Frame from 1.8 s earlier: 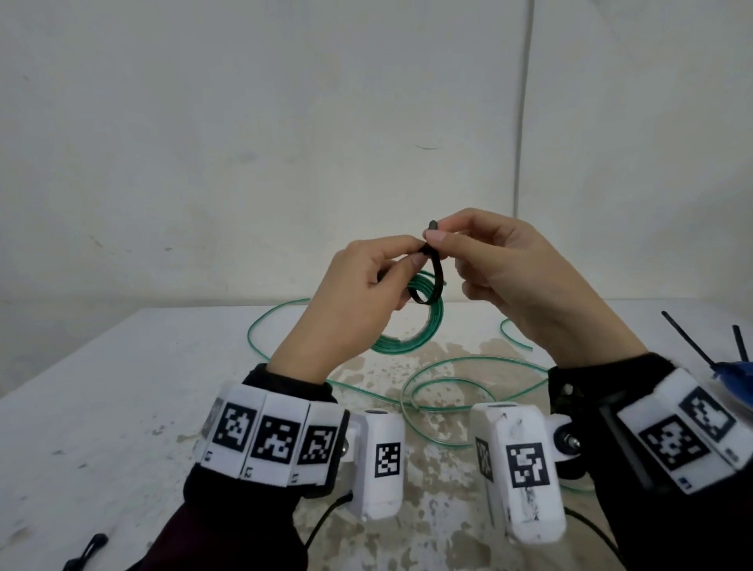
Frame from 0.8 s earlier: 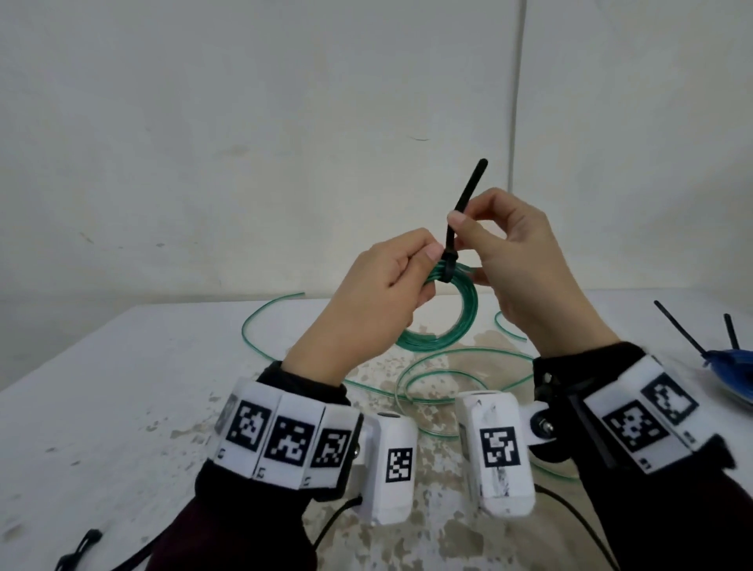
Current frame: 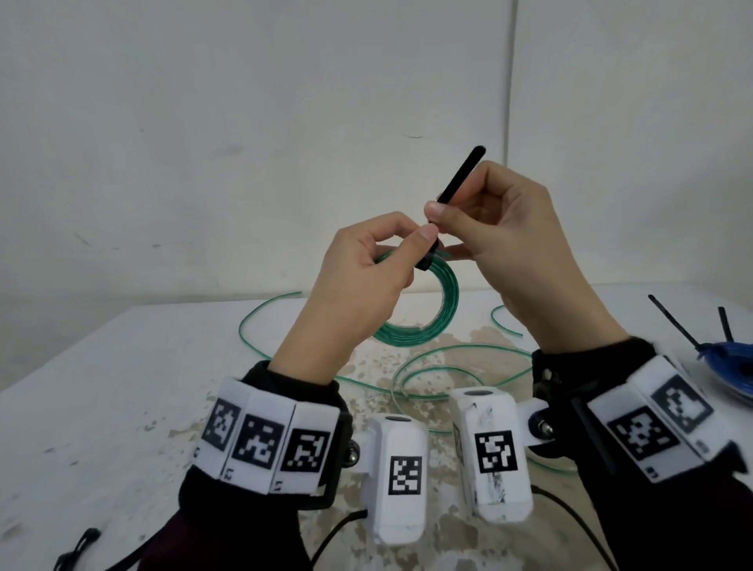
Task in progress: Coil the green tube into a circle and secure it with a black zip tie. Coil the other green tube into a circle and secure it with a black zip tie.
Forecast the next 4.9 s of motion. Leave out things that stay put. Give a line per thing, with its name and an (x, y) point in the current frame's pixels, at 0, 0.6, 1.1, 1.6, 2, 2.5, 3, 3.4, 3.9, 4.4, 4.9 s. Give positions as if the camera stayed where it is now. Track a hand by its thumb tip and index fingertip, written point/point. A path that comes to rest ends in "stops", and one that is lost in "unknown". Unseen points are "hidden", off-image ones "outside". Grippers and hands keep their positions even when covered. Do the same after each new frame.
green tube: (414, 299) (425, 311) (424, 308) (411, 303) (428, 312) (548, 316) outside outside outside outside outside
black zip tie: (444, 201) (441, 215) (439, 204) (438, 192) (439, 213) (477, 248) outside outside outside stops
green tube: (379, 389) (379, 389) (379, 389) (379, 389) (379, 389) (379, 389) (379, 389) (379, 389) (379, 389) (465, 392) (515, 364)
left hand: (429, 227)/(431, 260) (427, 246)/(444, 273) (415, 243)/(434, 257) (424, 223)/(434, 254) (442, 242)/(431, 276) (464, 257)/(489, 272) (582, 351)/(604, 357) (560, 380)/(576, 384) (551, 371)/(571, 376) (487, 308)/(504, 324) (427, 285)/(432, 281)
right hand: (428, 208)/(453, 211) (431, 220)/(443, 222) (427, 217)/(446, 211) (427, 210)/(443, 206) (429, 223)/(447, 223) (512, 285)/(485, 292) outside outside (685, 358)/(683, 369) (550, 336)/(550, 325) (518, 270)/(509, 259)

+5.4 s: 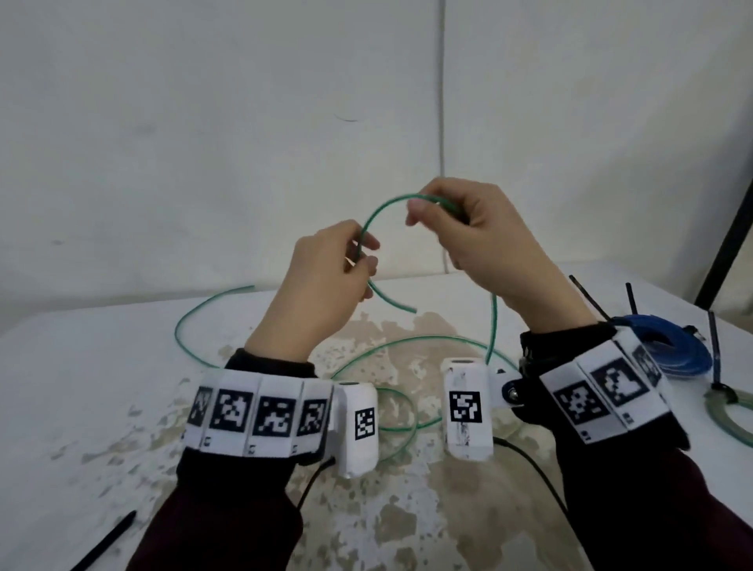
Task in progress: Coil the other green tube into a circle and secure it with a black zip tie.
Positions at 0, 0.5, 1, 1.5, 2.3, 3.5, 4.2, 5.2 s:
green tube: (493, 324) (463, 278) (412, 256) (386, 276) (397, 279) (388, 246) (374, 235) (360, 228)
left hand: (369, 254)/(377, 249) (350, 203)/(357, 213) (409, 215)/(413, 257) (387, 236)/(386, 273) (377, 229)/(393, 280) (358, 210)/(367, 238) (337, 205)/(339, 226) (329, 187)/(344, 226)
right hand: (407, 198)/(410, 228) (417, 213)/(392, 222) (405, 215)/(396, 231) (397, 229)/(393, 251) (385, 238)/(395, 281) (403, 211)/(396, 246) (380, 271)/(379, 251) (390, 223)/(361, 232)

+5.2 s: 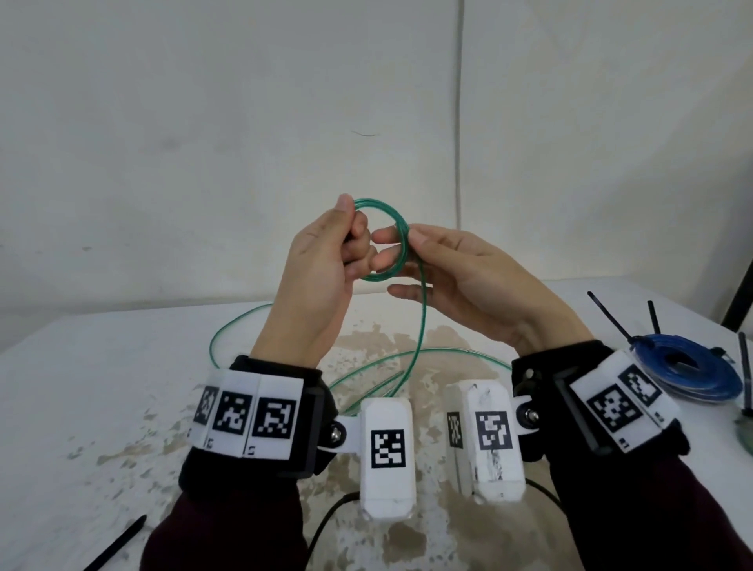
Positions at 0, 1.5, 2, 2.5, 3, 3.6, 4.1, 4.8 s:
green tube: (376, 240) (402, 269) (398, 257) (409, 273) (406, 268) (400, 243) (405, 280) (400, 262)
left hand: (347, 200)/(361, 238) (387, 215)/(379, 256) (374, 212)/(371, 253) (393, 228)/(402, 269) (385, 222)/(394, 262) (366, 202)/(379, 242) (387, 223)/(384, 271) (378, 216)/(380, 260)
right hand: (406, 236)/(377, 245) (415, 218)/(412, 258) (418, 214)/(413, 253) (415, 219)/(414, 262) (420, 216)/(407, 254) (424, 200)/(419, 243) (414, 222)/(421, 265) (421, 215)/(418, 256)

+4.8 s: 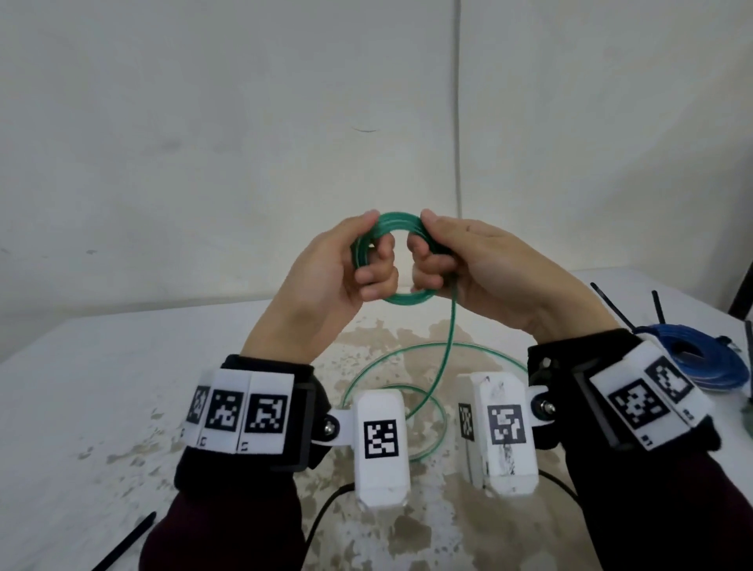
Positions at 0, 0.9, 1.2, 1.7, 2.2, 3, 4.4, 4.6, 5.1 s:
green tube: (400, 258) (416, 272) (412, 247) (405, 276) (406, 231) (400, 240) (376, 229) (370, 225) (418, 266)
left hand: (377, 213)/(380, 257) (399, 225)/(392, 267) (388, 216)/(392, 253) (390, 232)/(399, 271) (370, 200)/(380, 235) (365, 198)/(373, 243) (331, 190)/(352, 225) (323, 187)/(346, 219) (392, 218)/(406, 259)
right hand: (420, 211)/(418, 252) (421, 210)/(426, 254) (433, 202)/(423, 241) (413, 218)/(408, 267) (440, 191)/(420, 225) (426, 192)/(421, 237) (405, 225)/(376, 235) (414, 210)/(375, 234) (434, 215)/(440, 254)

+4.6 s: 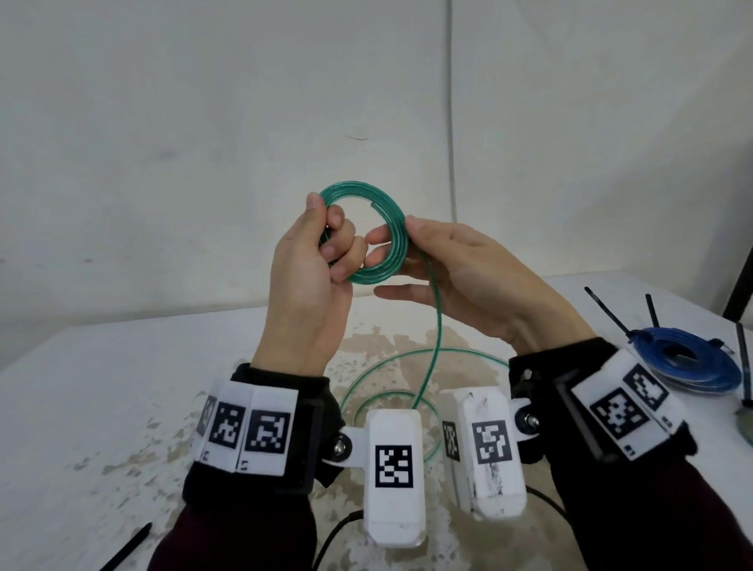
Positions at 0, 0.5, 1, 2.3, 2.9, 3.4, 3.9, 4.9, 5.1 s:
green tube: (362, 233) (410, 273) (404, 283) (395, 240) (387, 284) (382, 232) (403, 264) (349, 228) (351, 259)
left hand: (316, 197)/(339, 228) (384, 226)/(398, 266) (387, 234)/(386, 280) (364, 216)/(381, 235) (376, 237)/(382, 271) (336, 202)/(359, 223) (373, 241)/(388, 263) (313, 186)/(331, 220) (314, 235)/(331, 269)
right hand: (406, 218)/(367, 243) (425, 223)/(431, 261) (408, 225)/(399, 271) (428, 206)/(405, 236) (419, 219)/(396, 252) (426, 222)/(390, 241) (428, 214)/(427, 253) (397, 209)/(374, 247) (395, 219)/(392, 257)

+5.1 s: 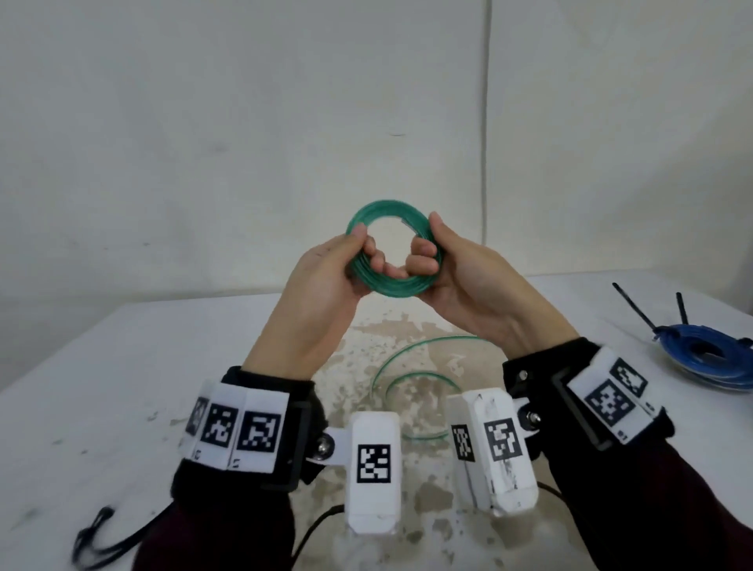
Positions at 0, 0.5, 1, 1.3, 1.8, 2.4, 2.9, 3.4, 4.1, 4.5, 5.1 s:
green tube: (394, 247) (288, 390) (224, 438) (237, 442) (310, 341) (398, 313) (404, 298) (402, 292) (387, 292) (383, 286) (383, 283)
black zip tie: (124, 545) (124, 545) (155, 510) (147, 479) (230, 269) (375, 262) (397, 288) (394, 279) (367, 257) (356, 251) (390, 251)
left hand: (363, 225)/(378, 255) (186, 476)/(180, 471) (145, 491)/(147, 493) (148, 467)/(155, 467) (272, 282)/(259, 261) (374, 241)/(380, 236) (394, 234)/(404, 259) (395, 228)/(394, 249) (381, 227)/(391, 245) (370, 228)/(378, 249) (373, 223)/(386, 233)
right hand: (433, 212)/(430, 247) (312, 341)/(299, 373) (248, 379)/(233, 421) (258, 384)/(247, 428) (326, 286)/(329, 330) (400, 269)/(415, 312) (404, 254)/(419, 294) (397, 240)/(408, 282) (372, 276)/(367, 274) (367, 294)/(358, 278) (395, 235)/(409, 280)

